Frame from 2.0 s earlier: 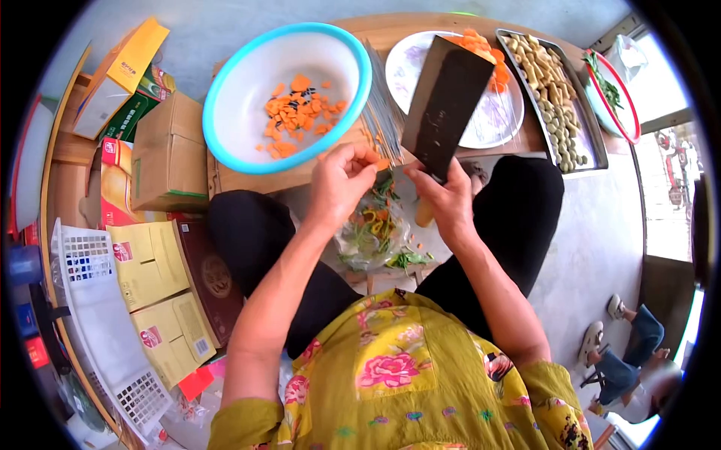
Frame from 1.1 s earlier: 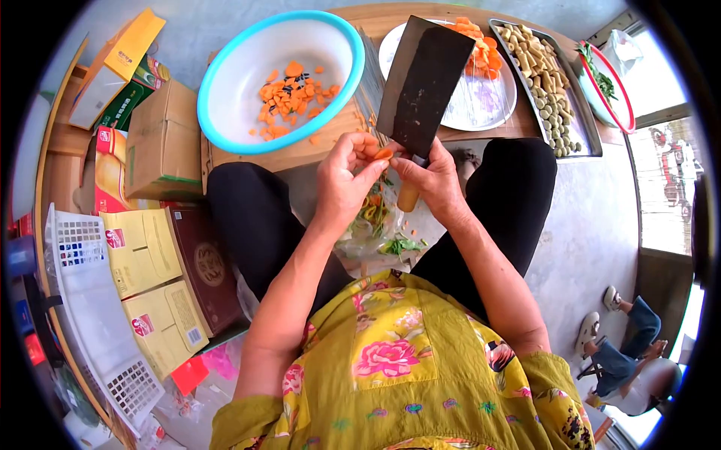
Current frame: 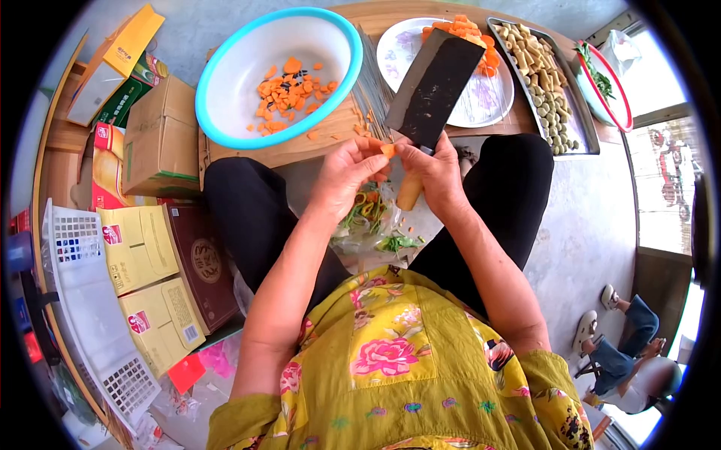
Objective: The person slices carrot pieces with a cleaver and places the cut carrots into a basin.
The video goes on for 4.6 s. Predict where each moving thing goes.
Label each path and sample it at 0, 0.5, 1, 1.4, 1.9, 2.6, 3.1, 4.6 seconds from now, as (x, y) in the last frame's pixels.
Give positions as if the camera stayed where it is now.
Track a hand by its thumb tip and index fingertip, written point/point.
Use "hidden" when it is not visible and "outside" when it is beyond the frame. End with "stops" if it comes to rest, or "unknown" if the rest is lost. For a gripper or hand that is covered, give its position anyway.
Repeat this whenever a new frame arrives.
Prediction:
cleaver with wooden handle: (431, 101) (396, 116) (369, 168) (369, 168) (373, 165) (422, 116) (375, 169) (440, 122)
small orange carrot slices: (386, 151) (349, 133) hidden hidden hidden (362, 149) hidden (259, 67)
left hand: (380, 153)/(381, 146) (344, 134)/(350, 130) (331, 132)/(345, 125) (324, 135)/(344, 125) (335, 134)/(351, 128) (358, 142)/(363, 139) (336, 139)/(359, 130) (254, 60)/(258, 52)
right hand: (399, 146)/(409, 135) (410, 155)/(407, 129) (422, 177)/(401, 137) (422, 177)/(399, 139) (424, 175)/(401, 138) (423, 164)/(416, 155) (427, 178)/(406, 144) (432, 164)/(426, 164)

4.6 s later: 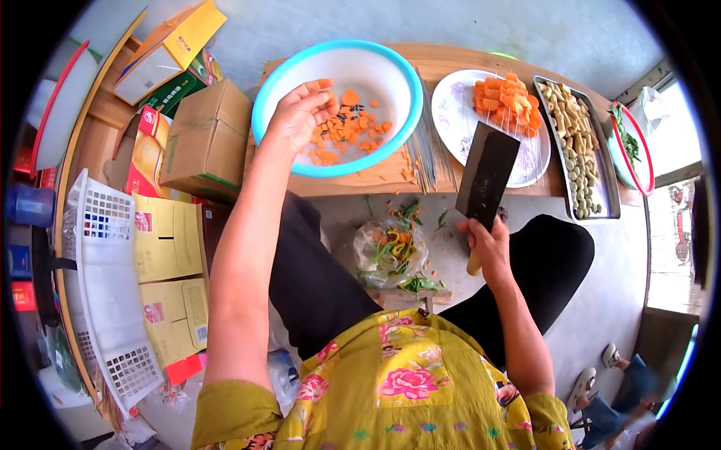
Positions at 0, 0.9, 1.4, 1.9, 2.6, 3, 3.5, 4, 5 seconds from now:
cleaver with wooden handle: (486, 183) (463, 167) (491, 152) (473, 159) (473, 164) (474, 162) (466, 159) (478, 164) (413, 211)
small orange carrot slices: hidden hidden (408, 157) (431, 200) (434, 197) (429, 198) (424, 200) (430, 198) hidden
left hand: (327, 92)/(330, 84) (348, 123)/(348, 116) (405, 155)/(405, 152) (427, 197)/(430, 194) (432, 207)/(435, 189) (431, 206)/(431, 186) (427, 210)/(430, 188) (426, 196)/(427, 188) (386, 182)/(408, 172)
right hand: (473, 221)/(467, 220) (451, 204)/(446, 206) (453, 197)/(455, 191) (440, 200)/(446, 191) (439, 197)/(448, 190) (438, 202)/(448, 191) (433, 207)/(442, 196) (442, 202)/(452, 194) (459, 222)/(447, 186)

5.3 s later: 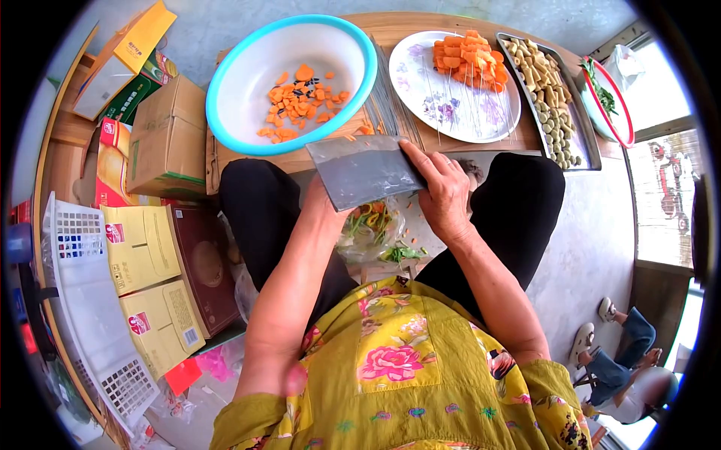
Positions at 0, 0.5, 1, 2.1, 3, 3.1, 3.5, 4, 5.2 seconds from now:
cleaver with wooden handle: (375, 172) (383, 164) (433, 132) (394, 177) (453, 138) (453, 137) (434, 129) (424, 124) (414, 123)
small orange carrot slices: hidden hidden (369, 143) (372, 148) (275, 78) (276, 78) hidden hidden hidden
left hand: (344, 137)/(364, 132) (348, 137)/(361, 132) (364, 138)/(367, 133) (363, 147)/(374, 141) (279, 69)/(280, 69) (279, 71)/(276, 72) (282, 90)/(278, 89) (290, 113)/(292, 107) (281, 105)/(279, 90)
right hand: (428, 179)/(407, 142) (432, 181)/(411, 144) (440, 175)/(434, 149) (444, 189)/(426, 151) (445, 178)/(439, 180) (443, 177)/(437, 180) (424, 169)/(418, 174) (412, 164)/(406, 169) (404, 164)/(399, 170)

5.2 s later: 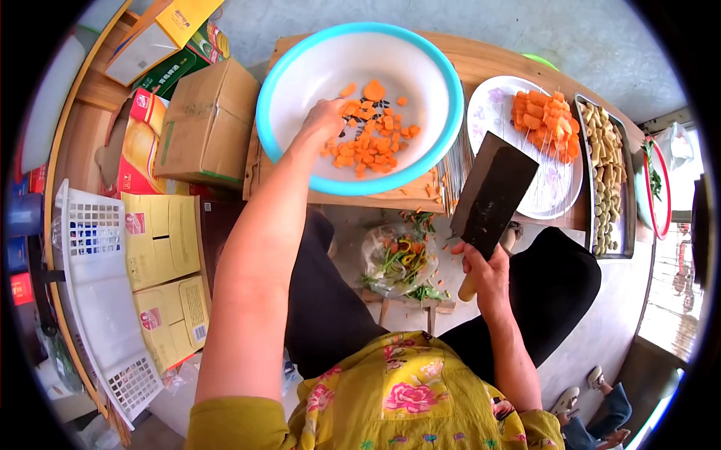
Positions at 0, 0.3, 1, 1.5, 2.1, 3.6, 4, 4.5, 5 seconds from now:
cleaver with wooden handle: (490, 204) (491, 204) (492, 203) (493, 204) (497, 203) (516, 217) (522, 219) (530, 214) (536, 213)
small orange carrot slices: hidden hidden hidden hidden (349, 86) (464, 244) (471, 235) stops
left hand: (343, 124)/(344, 105) (357, 124)/(366, 115) (352, 116)/(361, 112) (387, 150)/(393, 139) (348, 93)/(343, 87) (465, 237)/(468, 233) (469, 246)/(476, 229) (464, 244)/(472, 221) (467, 243)/(471, 220)
right hand: (469, 245)/(462, 249) (468, 246)/(461, 248) (471, 245)/(464, 246) (473, 245)/(467, 245) (477, 248)/(470, 246) (470, 244)/(477, 237) (479, 241)/(485, 233) stops

